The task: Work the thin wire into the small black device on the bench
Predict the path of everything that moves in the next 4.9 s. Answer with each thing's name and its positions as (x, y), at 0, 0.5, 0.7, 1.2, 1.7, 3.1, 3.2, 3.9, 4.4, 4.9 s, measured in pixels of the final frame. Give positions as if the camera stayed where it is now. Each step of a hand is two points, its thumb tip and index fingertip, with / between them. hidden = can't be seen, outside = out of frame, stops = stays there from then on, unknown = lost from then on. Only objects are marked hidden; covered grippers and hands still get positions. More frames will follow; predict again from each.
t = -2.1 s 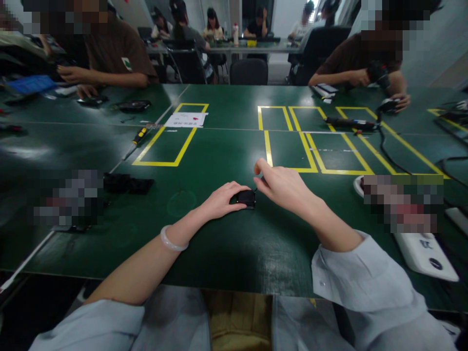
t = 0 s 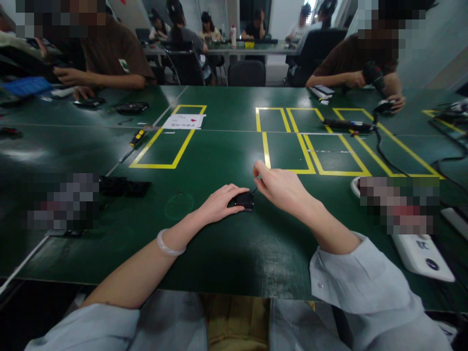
small black device: (242, 201) (242, 201) (244, 201) (249, 199) (249, 199) (248, 200) (246, 200) (242, 194) (247, 192) (244, 196)
thin wire-like screwdriver with orange handle: (257, 183) (257, 184) (259, 183) (259, 185) (259, 185) (262, 183) (262, 181) (267, 179) (270, 179) (264, 183)
left hand: (245, 208)/(250, 192) (245, 208)/(250, 192) (247, 208)/(248, 191) (258, 208)/(248, 192) (256, 207)/(248, 191) (250, 208)/(251, 191) (247, 208)/(250, 190) (253, 199)/(242, 173) (252, 197)/(249, 174) (246, 200)/(251, 178)
right hand: (258, 179)/(256, 175) (259, 180)/(256, 175) (259, 180)/(257, 176) (256, 179)/(259, 176) (256, 180)/(257, 176) (261, 175)/(260, 173) (262, 173)/(261, 172) (265, 170)/(264, 170) (268, 172)/(268, 170) (263, 175)/(264, 176)

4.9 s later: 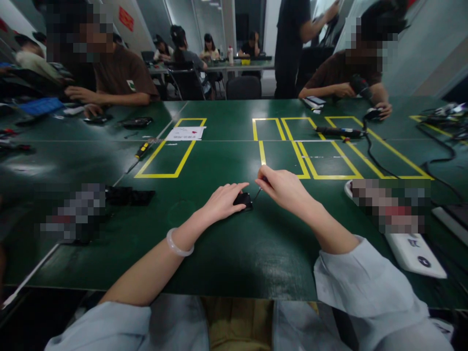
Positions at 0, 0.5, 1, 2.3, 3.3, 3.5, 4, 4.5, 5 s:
left hand: (245, 205)/(249, 184) (245, 206)/(249, 186) (245, 206)/(249, 187) (245, 207)/(247, 192) stops
right hand: (259, 181)/(260, 181) (253, 184)/(255, 184) stops

